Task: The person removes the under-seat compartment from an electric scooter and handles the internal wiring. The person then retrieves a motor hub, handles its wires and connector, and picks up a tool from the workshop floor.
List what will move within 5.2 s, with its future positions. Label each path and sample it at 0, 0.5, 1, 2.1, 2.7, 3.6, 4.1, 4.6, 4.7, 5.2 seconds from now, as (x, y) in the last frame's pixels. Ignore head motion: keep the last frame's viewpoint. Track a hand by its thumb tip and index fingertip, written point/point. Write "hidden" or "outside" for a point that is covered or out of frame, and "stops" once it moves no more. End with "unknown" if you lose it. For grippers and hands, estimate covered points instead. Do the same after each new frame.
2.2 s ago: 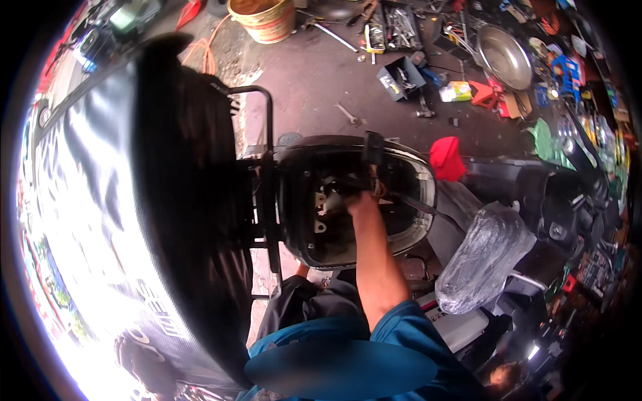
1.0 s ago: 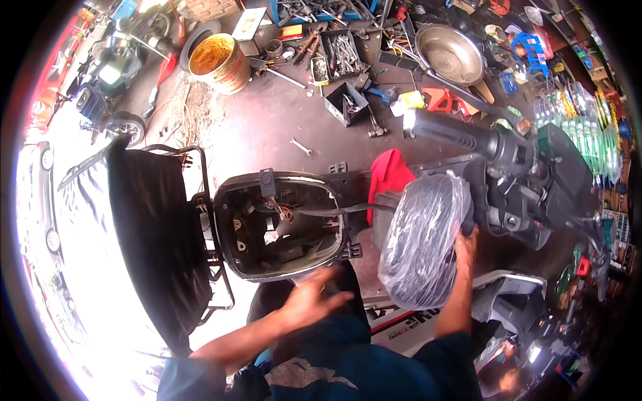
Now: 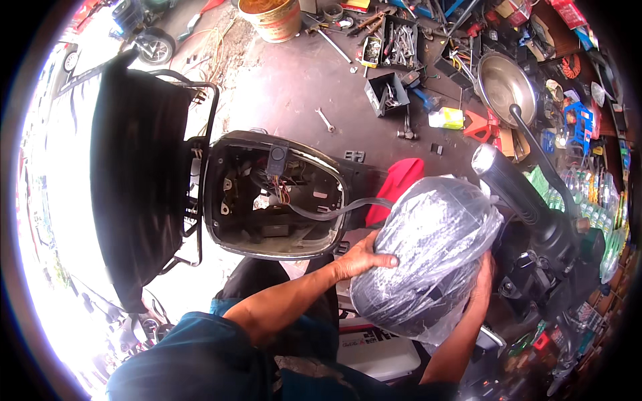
plastic-wrapped scooter seat: (426, 258) (404, 231) (394, 217) (400, 226) stops
black electric scooter with delivery box: (239, 192) (239, 192) (239, 192) (217, 195) (218, 190) (229, 192) (226, 190) (241, 182) stops
left hand: (398, 260)/(389, 231) (386, 260)/(373, 227) (362, 273)/(364, 241) (94, 241)/(78, 226) (72, 232)/(56, 213) (69, 225)/(60, 209) (72, 226)/(61, 209) (66, 224)/(59, 208) stops
right hand: (484, 248)/(479, 243) (448, 207)/(452, 206) (399, 216)/(417, 204) (291, 201)/(298, 196) (268, 243)/(282, 229) (273, 240)/(286, 221) (265, 243)/(278, 221) (261, 237)/(275, 218) (260, 239)/(275, 220) (255, 239)/(269, 221)

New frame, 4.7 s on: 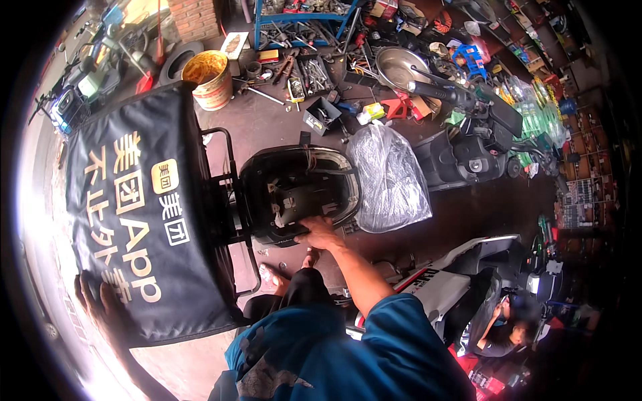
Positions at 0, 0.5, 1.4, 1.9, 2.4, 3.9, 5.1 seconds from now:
left hand: (98, 285)/(83, 272) (97, 284)/(81, 273) (109, 288)/(88, 275) (107, 288)/(86, 274) (105, 290)/(85, 274) (99, 295)/(83, 286) (105, 179)/(94, 156)
right hand: (297, 240)/(300, 222) (296, 240)/(297, 223) (303, 241)/(305, 221) (304, 238)/(306, 220) (298, 242)/(300, 224) (289, 213)/(293, 216) (287, 207)/(294, 209)

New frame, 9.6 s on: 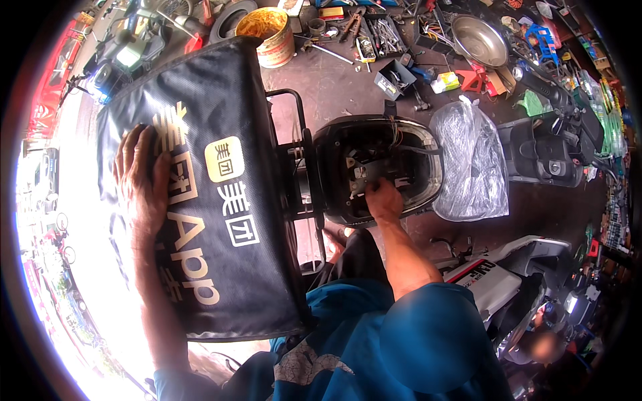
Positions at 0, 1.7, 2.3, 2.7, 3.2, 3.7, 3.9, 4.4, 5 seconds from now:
black electric scooter with delivery box: (333, 174) (241, 185) (237, 158) (309, 117) (310, 137) (298, 160) (294, 165) (213, 203) (225, 217)
left hand: (159, 154)/(148, 127) (258, 307)/(226, 287) (272, 328)/(249, 314) (259, 355)/(254, 352) (260, 344)/(259, 340) (214, 318)/(216, 316) (199, 306)/(200, 303) (160, 280)/(160, 277) (167, 264)/(168, 258)
right hand: (373, 184)/(379, 183) (373, 159)/(377, 154) (192, 171)/(183, 130) (220, 118)/(227, 82) (246, 110)/(260, 76) (260, 129)/(275, 97) (256, 149)/(278, 116) (225, 320)/(242, 320) (209, 259)/(213, 256)

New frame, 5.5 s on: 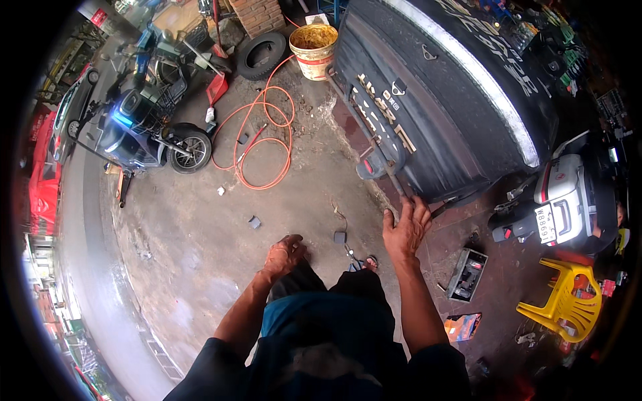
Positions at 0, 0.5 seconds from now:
left hand: (302, 248)/(300, 240) (226, 261)/(224, 257)
right hand: (389, 213)/(406, 196) (403, 164)/(419, 169)

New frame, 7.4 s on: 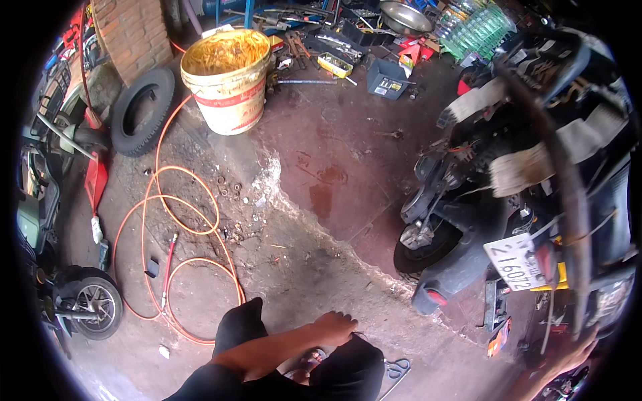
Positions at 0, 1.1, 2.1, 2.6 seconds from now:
black electric scooter with delivery box: (522, 170) hidden (568, 149) (560, 133)
left hand: (348, 336)/(349, 329) (197, 400)/(181, 369) (257, 17)/(256, 23) outside/(319, 2)

